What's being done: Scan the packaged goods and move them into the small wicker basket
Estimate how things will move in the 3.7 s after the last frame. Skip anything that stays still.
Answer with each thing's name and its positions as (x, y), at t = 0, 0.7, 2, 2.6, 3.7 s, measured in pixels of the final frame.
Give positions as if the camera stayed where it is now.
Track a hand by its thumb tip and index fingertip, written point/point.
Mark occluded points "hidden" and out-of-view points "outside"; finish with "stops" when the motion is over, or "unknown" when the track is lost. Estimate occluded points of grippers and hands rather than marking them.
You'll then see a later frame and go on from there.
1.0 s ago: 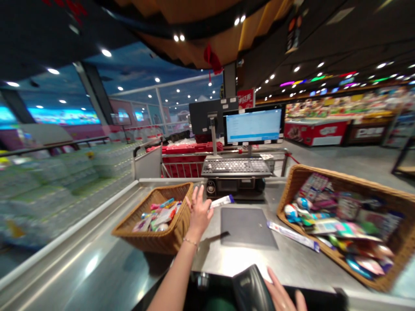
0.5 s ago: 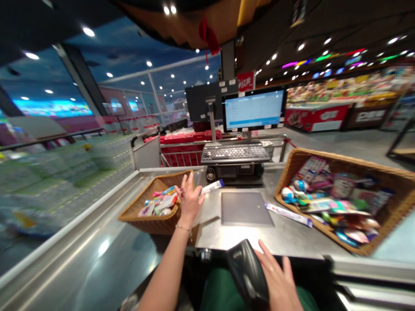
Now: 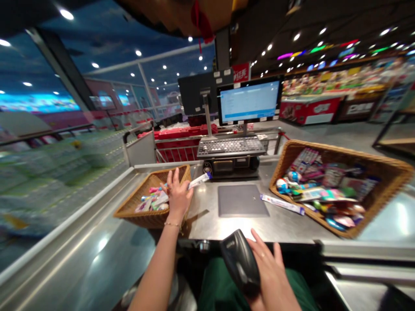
long white and purple package: (197, 181) (170, 190) (161, 188) stops
black handheld barcode scanner: (241, 262) (238, 261) (252, 258) (261, 257) (288, 256)
left hand: (190, 187)/(190, 186) (164, 187)/(161, 185) (195, 185)/(193, 179) (222, 191)/(222, 184) (273, 202)/(274, 197)
right hand: (250, 279)/(236, 248) (246, 281)/(234, 249) (265, 281)/(250, 245) (272, 277)/(259, 244) (302, 277)/(288, 244)

